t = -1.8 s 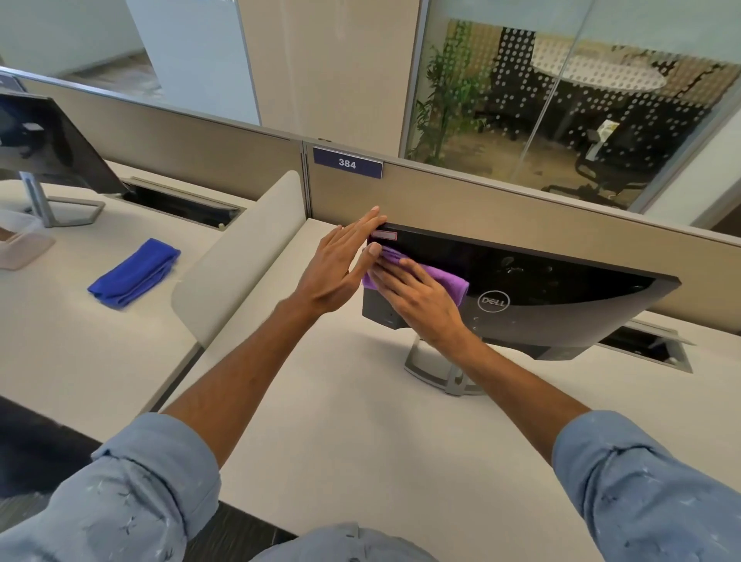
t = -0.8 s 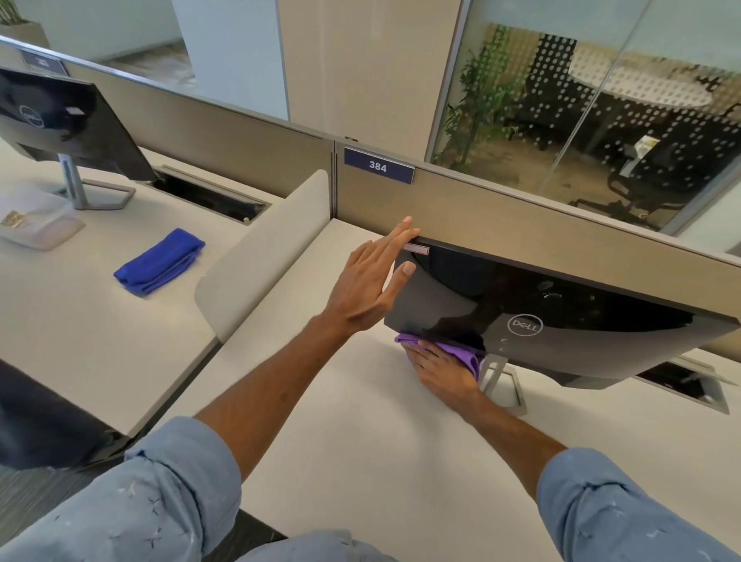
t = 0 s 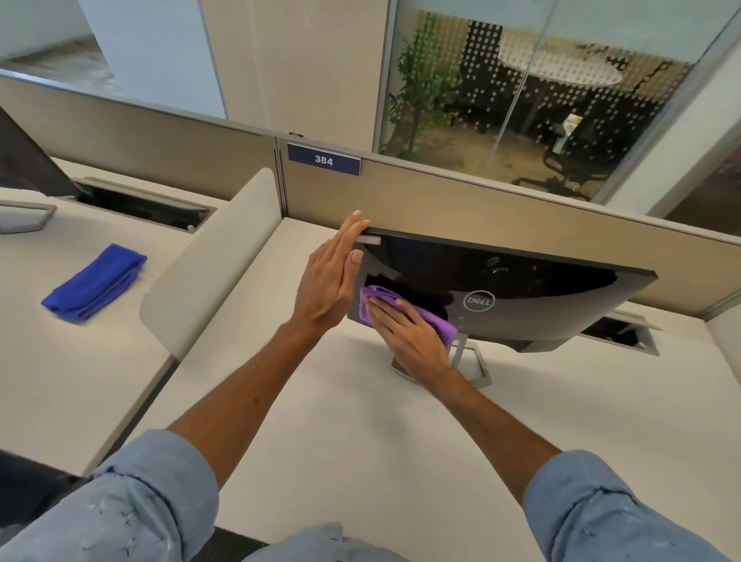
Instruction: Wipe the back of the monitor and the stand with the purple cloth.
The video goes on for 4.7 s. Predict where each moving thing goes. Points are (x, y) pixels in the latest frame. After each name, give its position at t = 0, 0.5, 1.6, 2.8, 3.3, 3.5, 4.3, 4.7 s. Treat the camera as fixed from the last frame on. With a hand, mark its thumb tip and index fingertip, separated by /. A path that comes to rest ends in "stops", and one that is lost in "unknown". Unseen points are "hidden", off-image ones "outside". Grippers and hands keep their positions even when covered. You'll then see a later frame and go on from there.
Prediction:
purple cloth: (408, 314) (468, 274) (423, 260) (427, 258) (421, 287) (434, 284) (489, 280) (510, 286)
left hand: (359, 249)/(363, 220) (361, 246)/(365, 219) (394, 250)/(404, 225) (365, 236)/(369, 214) (387, 237)/(389, 213) (388, 243)/(391, 221) (391, 246)/(392, 220) (395, 245)/(393, 223)
right hand: (402, 329)/(377, 300) (448, 296)/(485, 266) (390, 263)/(431, 252) (426, 282)/(431, 240) (404, 312)/(408, 267) (424, 304)/(431, 264) (475, 306)/(498, 260) (491, 315)/(519, 266)

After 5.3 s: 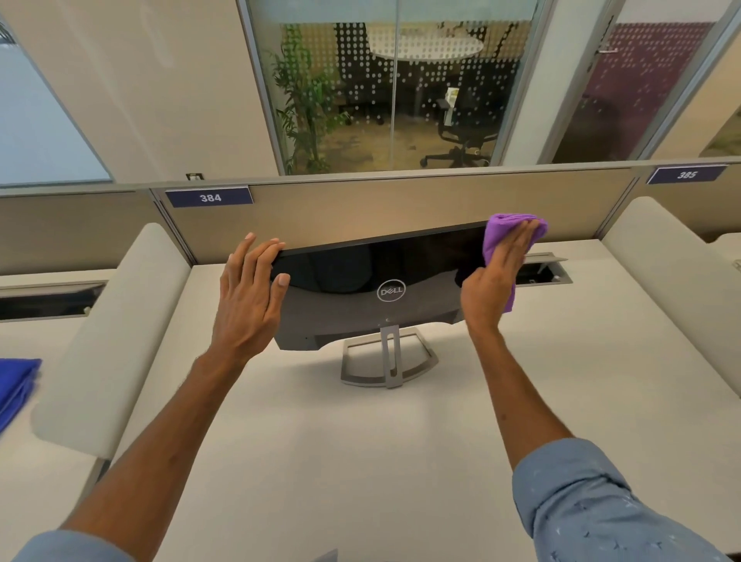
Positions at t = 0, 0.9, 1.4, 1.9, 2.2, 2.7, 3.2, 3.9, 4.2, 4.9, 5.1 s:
purple cloth: (509, 249) (488, 276) (397, 313) (465, 298) (423, 318) (398, 324) (413, 311) (329, 305) (411, 265) (342, 302) (354, 262)
left hand: (281, 273)/(277, 247) (286, 274)/(278, 249) (286, 275)/(279, 249) (286, 274)/(279, 249) (285, 273)/(278, 248) (287, 274)/(278, 250) (285, 277)/(279, 250) (276, 275)/(277, 245) (243, 277)/(258, 256) stops
right hand: (485, 270)/(528, 227) (472, 285)/(517, 253) (372, 332)/(404, 293) (457, 295)/(492, 281) (408, 319)/(444, 296) (382, 331)/(417, 309) (399, 311)/(440, 294) (339, 325)/(316, 292) (404, 286)/(420, 247) (351, 314)/(332, 282) (347, 290)/(340, 248)

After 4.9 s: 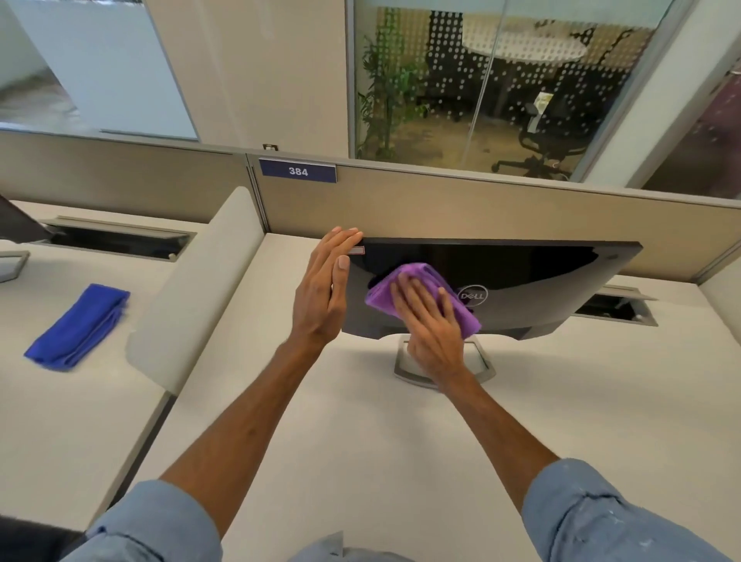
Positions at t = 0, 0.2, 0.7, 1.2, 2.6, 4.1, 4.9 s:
purple cloth: (420, 298) (444, 261) (402, 318) (458, 271) (549, 306) (420, 279) (490, 285)
left hand: (340, 256)/(353, 236) (340, 255)/(350, 234) (348, 258)/(352, 233) (346, 258)/(354, 233) (367, 274)/(356, 236) (376, 281)/(358, 239) (376, 283)/(358, 238)
right hand: (425, 312)/(416, 277) (429, 287)/(435, 244) (396, 347)/(369, 313) (455, 292)/(469, 257) (528, 305)/(572, 291) (414, 305)/(411, 268) (477, 314)/(497, 268)

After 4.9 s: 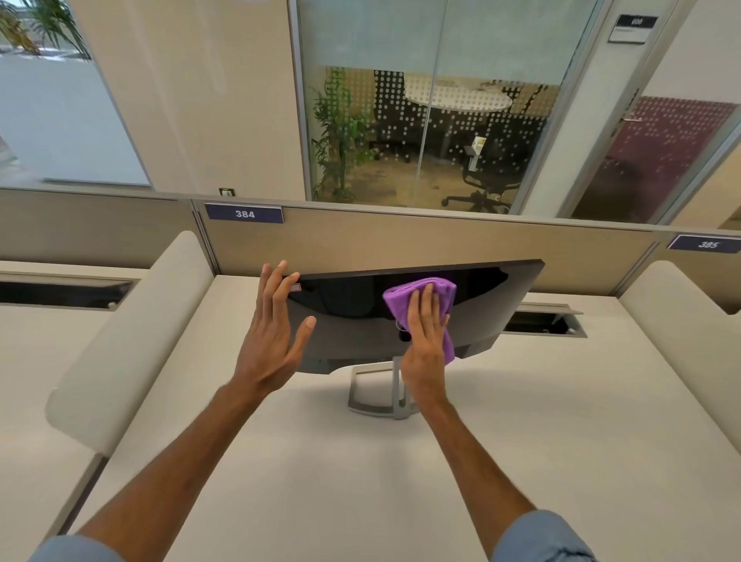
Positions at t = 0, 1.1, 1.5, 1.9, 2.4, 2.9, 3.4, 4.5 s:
purple cloth: (423, 311) (480, 288) (486, 277) (464, 273) (334, 297) (387, 278) (364, 262) (276, 298)
left hand: (312, 316)/(293, 274) (313, 339)/(273, 300) (317, 348)/(278, 309) (313, 351)/(277, 311) (305, 344)/(274, 308) (314, 350)/(276, 310) (303, 363)/(273, 307) (278, 355)/(262, 315)
right hand: (415, 339)/(426, 294) (502, 264)/(497, 239) (475, 290)/(475, 263) (477, 261)/(475, 231) (340, 295)/(326, 260) (377, 303)/(378, 266) (370, 285)/(378, 242) (297, 315)/(280, 281)

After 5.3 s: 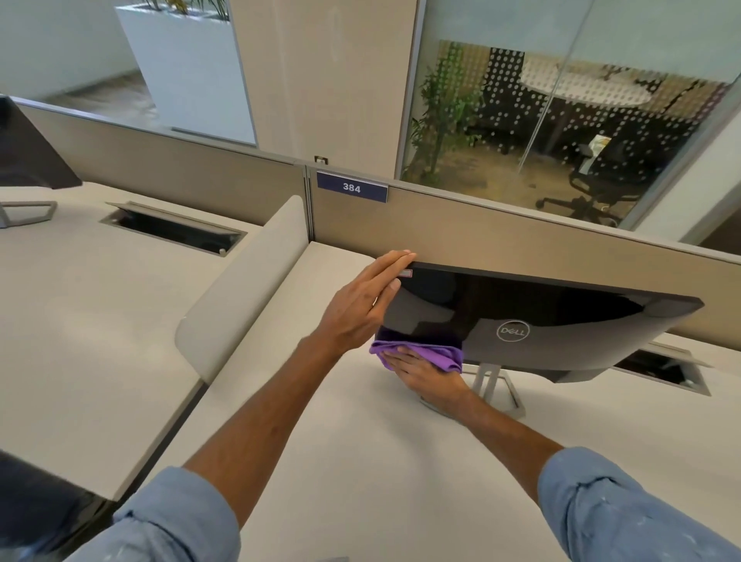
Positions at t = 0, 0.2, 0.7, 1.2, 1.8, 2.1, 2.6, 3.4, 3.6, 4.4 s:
purple cloth: (418, 355) (427, 364) (407, 352) (433, 412) (383, 415) (430, 379) (412, 396) (468, 427) (546, 436) (571, 413)
left hand: (397, 281)/(408, 253) (398, 282)/(409, 254) (396, 281)/(408, 253) (420, 281)/(430, 253) (440, 288)/(447, 257) (440, 291)/(446, 260) (442, 292)/(447, 259) (469, 290)/(468, 263) (527, 302)/(528, 269) (553, 307)/(553, 279)
right hand: (428, 375)/(396, 350) (434, 382)/(398, 361) (425, 376)/(385, 347) (439, 404)/(449, 380) (391, 399)/(391, 389) (447, 375)/(463, 366) (431, 382)/(442, 382) (480, 419)/(487, 405) (570, 428)/(567, 422) (588, 398)/(601, 400)

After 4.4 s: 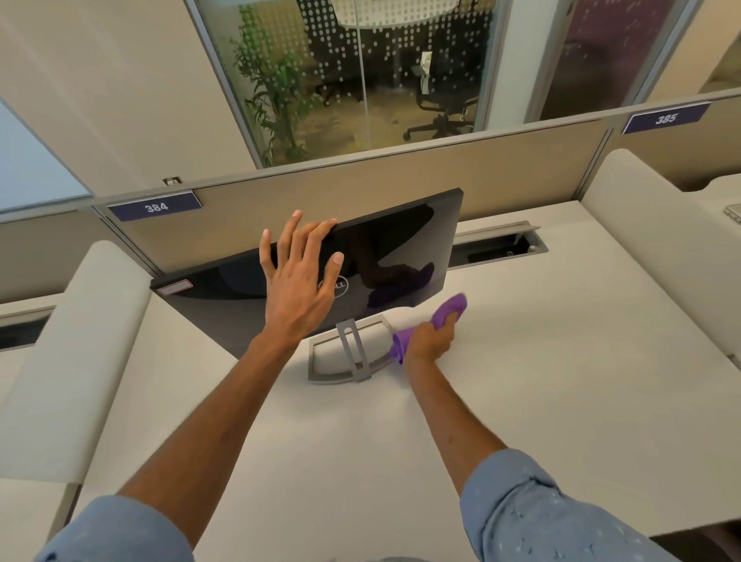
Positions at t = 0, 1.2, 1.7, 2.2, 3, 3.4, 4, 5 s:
purple cloth: (427, 328) (401, 337) (373, 350) (382, 336) (377, 355) (355, 340) (360, 337) (367, 381)
left hand: (334, 252)/(328, 225) (337, 255)/(329, 224) (335, 257)/(327, 223) (337, 258)/(327, 222) (338, 259)/(328, 221) (286, 263)/(286, 227) (289, 269)/(285, 233) (268, 273)/(270, 232)
right hand: (432, 309)/(448, 304) (394, 325)/(419, 316) (369, 340)/(369, 331) (380, 326)/(383, 317) (375, 339)/(381, 325) (346, 376)/(346, 330) (355, 377)/(358, 335) (360, 410)/(353, 364)

